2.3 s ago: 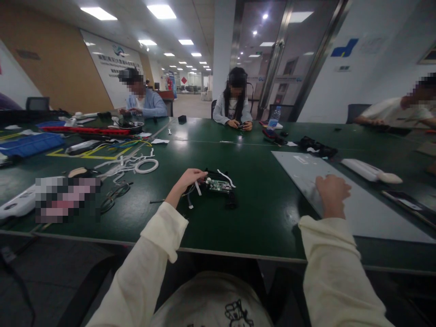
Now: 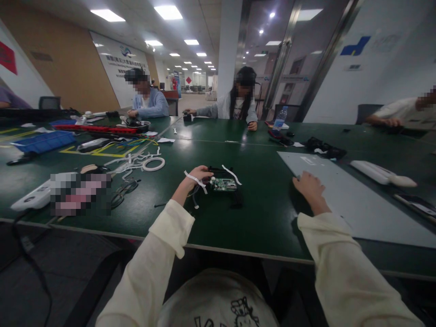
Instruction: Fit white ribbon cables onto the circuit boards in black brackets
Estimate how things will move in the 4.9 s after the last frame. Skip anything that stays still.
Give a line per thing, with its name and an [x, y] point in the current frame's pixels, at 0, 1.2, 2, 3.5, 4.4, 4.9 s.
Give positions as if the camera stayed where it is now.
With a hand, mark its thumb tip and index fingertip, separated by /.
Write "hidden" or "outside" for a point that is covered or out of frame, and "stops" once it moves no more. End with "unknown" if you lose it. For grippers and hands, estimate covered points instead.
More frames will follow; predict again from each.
circuit board in black bracket with cables: [223, 184] [223, 178] [223, 176] [226, 180] [228, 174] [228, 173]
large gray flat panel: [344, 198] [333, 192] [293, 185] stops
white tape strip: [196, 180] [191, 177] [192, 177] [183, 177] stops
right hand: [294, 178]/[302, 175] [280, 176]/[280, 171] [255, 172]/[248, 177] [231, 176]/[233, 172] [235, 171]/[237, 167] [235, 171]/[237, 167]

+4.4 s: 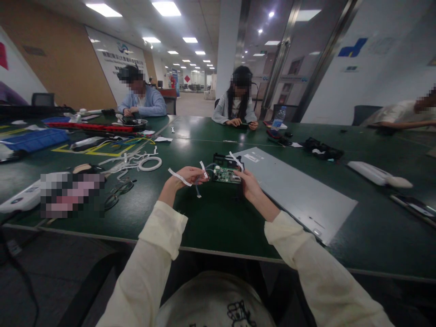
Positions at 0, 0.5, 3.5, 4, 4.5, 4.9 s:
circuit board in black bracket with cables: [225, 174] [226, 174] [228, 176] [233, 179] [233, 179] [232, 182]
white tape strip: [180, 178] [180, 177] [194, 177] [199, 178] [198, 185] [196, 192]
left hand: [206, 172]/[207, 175] [207, 169]/[208, 174] [216, 172]/[215, 171] [215, 169]/[207, 159] [208, 171]/[207, 169] [210, 173]/[204, 185]
right hand: [233, 172]/[235, 168] [233, 172]/[235, 168] [240, 182]/[246, 168] [245, 184]/[256, 170] [248, 187]/[256, 174] [248, 189]/[253, 176]

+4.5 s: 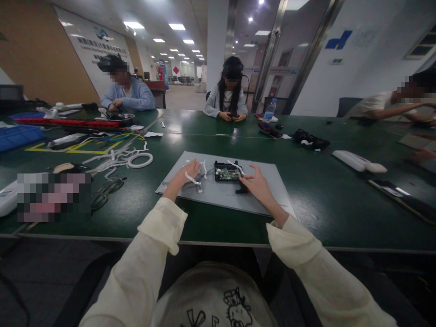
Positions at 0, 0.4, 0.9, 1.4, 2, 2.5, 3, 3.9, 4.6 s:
white tape strip: [192, 180] [190, 187] [193, 190] [195, 185] [196, 187] [230, 191] [228, 190] [227, 189] [226, 185]
left hand: [201, 165]/[201, 163] [203, 167]/[198, 179] [203, 180]/[204, 182] [204, 175]/[205, 177] [203, 173]/[201, 176] [239, 176]/[239, 173] [238, 175]/[238, 168] [237, 176]/[236, 173] [234, 172]/[233, 170]
right hand: [241, 179]/[249, 167] [241, 181]/[246, 168] [243, 183]/[247, 169] [242, 183]/[243, 173] [241, 182]/[243, 172] [245, 181]/[243, 174] [250, 178]/[246, 178] [248, 179]/[244, 179] [246, 182]/[241, 182]

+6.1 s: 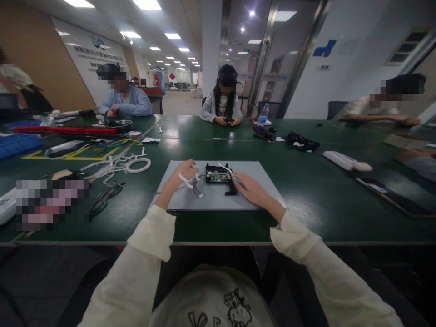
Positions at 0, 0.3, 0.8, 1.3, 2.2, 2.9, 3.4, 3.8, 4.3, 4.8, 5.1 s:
white tape strip: [186, 181] [188, 191] [184, 190] [188, 190] [189, 192] [186, 193] [185, 194] [187, 198] [188, 199] [189, 199] [193, 195]
left hand: [197, 169]/[196, 166] [199, 187]/[193, 177] [187, 183]/[192, 178] [188, 181]/[191, 182] [190, 180]/[191, 180] [190, 181]/[190, 181] [189, 181]/[189, 182] [188, 183]/[192, 179] [190, 183]/[190, 184] [193, 184]/[191, 182] [192, 185]/[193, 181]
right hand: [238, 186]/[232, 177] [218, 181]/[214, 175] [213, 185]/[207, 179] [206, 183]/[203, 175] [200, 181]/[199, 181] [198, 185]/[196, 184] [196, 187]/[193, 185] [197, 187]/[194, 187] [194, 194]/[193, 192] [199, 193]/[197, 193] [191, 203]/[186, 190]

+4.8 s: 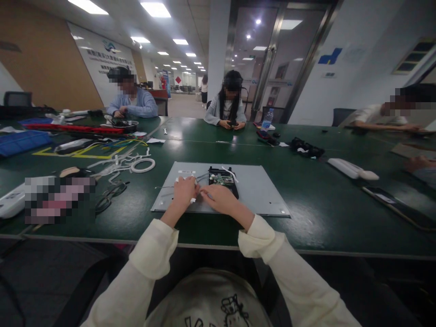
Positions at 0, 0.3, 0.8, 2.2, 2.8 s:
white tape strip: [193, 200] [197, 196] [201, 188] [234, 188] [234, 190]
left hand: [197, 185]/[194, 183] [196, 186]/[197, 183] [197, 181]/[192, 179] [231, 188]/[229, 190] [227, 189]/[223, 190]
right hand: [203, 194]/[201, 194] [195, 204]/[191, 191] [207, 185]/[206, 185] [241, 187]/[241, 187] [248, 188]/[244, 181]

